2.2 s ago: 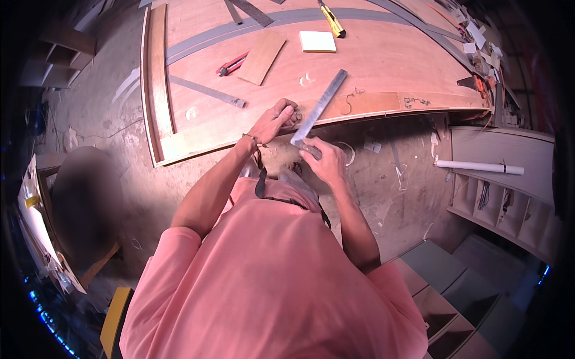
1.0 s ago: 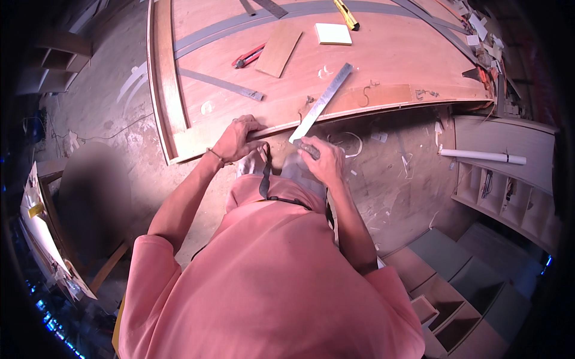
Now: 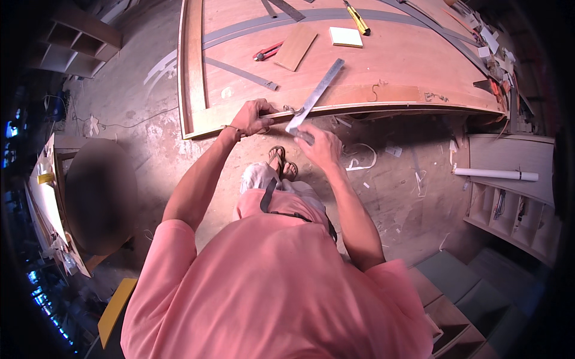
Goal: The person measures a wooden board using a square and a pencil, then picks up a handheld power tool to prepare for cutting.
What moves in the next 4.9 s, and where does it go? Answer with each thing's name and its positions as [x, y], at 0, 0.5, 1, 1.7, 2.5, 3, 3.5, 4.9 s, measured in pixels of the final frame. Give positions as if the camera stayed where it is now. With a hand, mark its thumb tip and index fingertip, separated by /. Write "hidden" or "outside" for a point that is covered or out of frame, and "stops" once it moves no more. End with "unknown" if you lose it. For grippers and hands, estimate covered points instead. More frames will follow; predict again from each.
metal try square: [312, 100] [303, 96] [295, 110] [288, 98] [285, 106] [275, 100] [277, 112] [248, 116]
left hand: [272, 125]/[274, 117] [271, 117]/[274, 111] [273, 113]/[282, 106] [275, 114]/[284, 106] [196, 99]/[185, 90] [205, 106]/[196, 95] [204, 104]/[197, 94] [209, 106]/[199, 92]
right hand: [299, 141]/[302, 130] [284, 136]/[288, 125] [277, 147]/[282, 136] [273, 140]/[277, 129] [267, 148]/[272, 136] [262, 148]/[267, 136] [257, 151]/[262, 141] [231, 156]/[236, 146]

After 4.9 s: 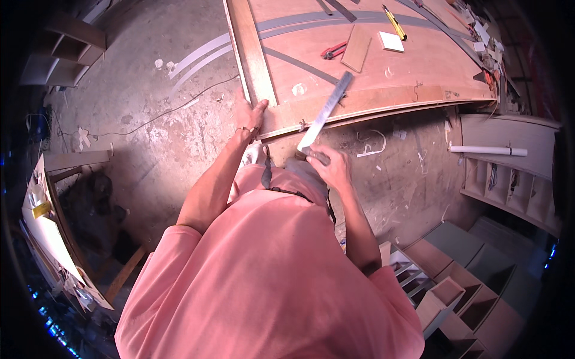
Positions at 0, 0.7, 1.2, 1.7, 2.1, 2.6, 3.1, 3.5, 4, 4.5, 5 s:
metal try square: [323, 114] [299, 110] [296, 118] [285, 116] [279, 108] [334, 139] [294, 231] [270, 230] [292, 189] [239, 69] [249, 67]
L-shaped wooden frame: [252, 56] [254, 57] [255, 63] [254, 60] [254, 60] [253, 44] stops
left hand: [266, 102]/[249, 86] [267, 102]/[250, 87] [267, 103]/[249, 88] [268, 100]/[248, 85] [268, 101]/[249, 85] [264, 123]/[241, 94] [258, 148]/[265, 144] [206, 129]/[206, 130] [153, 87]/[147, 85] [225, 77]/[256, 82] [243, 73]/[252, 85]
right hand: [308, 156]/[311, 145] [286, 158]/[288, 147] [279, 163]/[281, 151] [271, 163]/[273, 152] [267, 162]/[269, 150] [299, 169]/[308, 158] [290, 228]/[288, 231] [273, 246]/[272, 243] [260, 234]/[262, 225] [230, 95]/[227, 89] [240, 87]/[236, 81]

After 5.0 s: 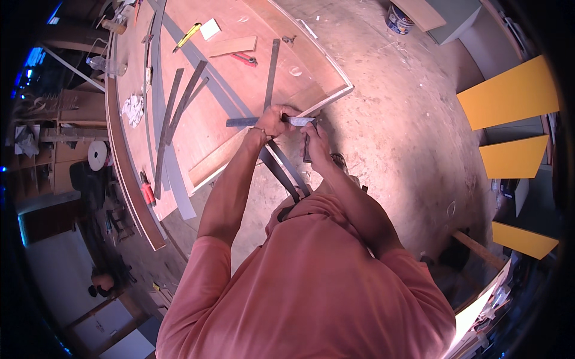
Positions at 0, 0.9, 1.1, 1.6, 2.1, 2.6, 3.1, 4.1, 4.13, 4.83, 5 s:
metal try square: [286, 121] [285, 114] [295, 116] [290, 114] [294, 106] [299, 100] [301, 96] [331, 129] [333, 136] [375, 93] [323, 98]
left hand: [291, 128]/[301, 116] [302, 123]/[308, 111] [309, 119]/[315, 104] [313, 116]/[317, 105] [320, 114]/[321, 102] [323, 107]/[327, 98] [330, 104]/[335, 93] [337, 99]/[330, 89] [337, 96]/[330, 88] [300, 143]/[297, 121] [285, 146]/[286, 126]
right hand: [307, 123]/[302, 130] [308, 112]/[303, 120] [318, 118]/[313, 126] [317, 112]/[313, 119] [326, 107]/[321, 115] [332, 101]/[327, 110] [340, 99]/[335, 107] [358, 114]/[356, 125] [364, 118]/[362, 129] [370, 139]/[369, 124] [324, 147]/[321, 132]

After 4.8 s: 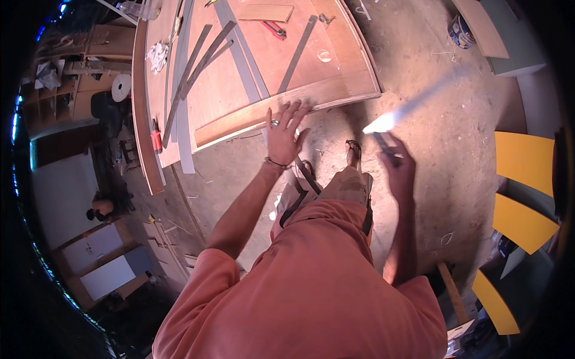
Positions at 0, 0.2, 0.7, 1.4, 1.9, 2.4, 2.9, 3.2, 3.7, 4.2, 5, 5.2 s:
metal try square: [406, 108] [346, 96] [352, 91] [336, 91] [326, 89] [310, 92] [304, 101] [295, 107] [292, 104] [287, 102] [281, 104] [279, 109]
left hand: [310, 133]/[313, 111] [294, 131]/[300, 113] [281, 123]/[277, 118] [280, 124]/[273, 121] [282, 119]/[272, 122] [283, 118]/[272, 119] [278, 115]/[275, 116] [279, 115]/[277, 116] [279, 113]/[278, 114] [280, 103]/[281, 110] [279, 96]/[282, 99] [276, 95]/[280, 98]
right hand: [383, 155]/[388, 138] [332, 147]/[334, 131] [335, 136]/[340, 124] [328, 139]/[332, 127] [312, 138]/[316, 126] [300, 141]/[300, 130] [290, 146]/[291, 135] [282, 152]/[285, 142] [280, 149]/[285, 138] [276, 146]/[282, 136] [269, 146]/[274, 135] [267, 153]/[272, 142]

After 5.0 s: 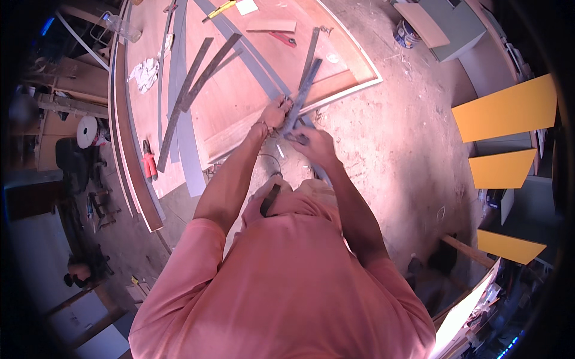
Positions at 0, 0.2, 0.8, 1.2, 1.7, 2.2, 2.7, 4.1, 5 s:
metal try square: [300, 100] [301, 103] [287, 104] [282, 111] [271, 109] [264, 118] [262, 123] [238, 129] [226, 135]
left hand: [287, 99]/[287, 104] [285, 98]/[287, 102] [257, 140]/[262, 130] [260, 141]/[263, 133] [255, 121]/[263, 131] [251, 116]/[263, 123] [232, 153]/[233, 147] [231, 153]/[231, 146] [222, 158]/[222, 154]
right hand: [293, 142]/[296, 131] [294, 149]/[296, 137] [282, 150]/[285, 139] [279, 155]/[282, 146] [266, 155]/[267, 145] [258, 162]/[259, 151] [253, 169]/[256, 158] [235, 174]/[238, 163] [226, 180]/[227, 169]

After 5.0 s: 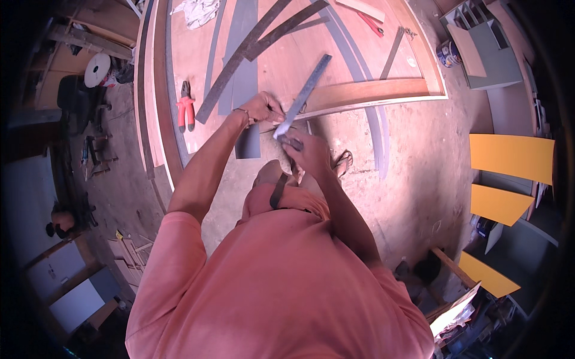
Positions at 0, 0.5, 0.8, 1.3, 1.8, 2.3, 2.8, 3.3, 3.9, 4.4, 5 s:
metal try square: [301, 99] [298, 106] [299, 106] [295, 89] [421, 139] [277, 130] [283, 104] [284, 96] [289, 95] [282, 96] [283, 96]
left hand: [282, 121]/[283, 117] [281, 120]/[282, 115] [283, 120]/[284, 116] [281, 103]/[282, 107] [278, 130]/[277, 124] [265, 128]/[264, 128] [237, 129]/[237, 126] [280, 115]/[289, 115] [286, 119]/[288, 119] stops
right hand: [288, 147]/[291, 135] [285, 153]/[288, 142] [284, 153]/[287, 142] [282, 137]/[286, 123] [368, 164]/[374, 150] [328, 163]/[322, 142] [302, 163]/[297, 143] [288, 154]/[288, 138] stops

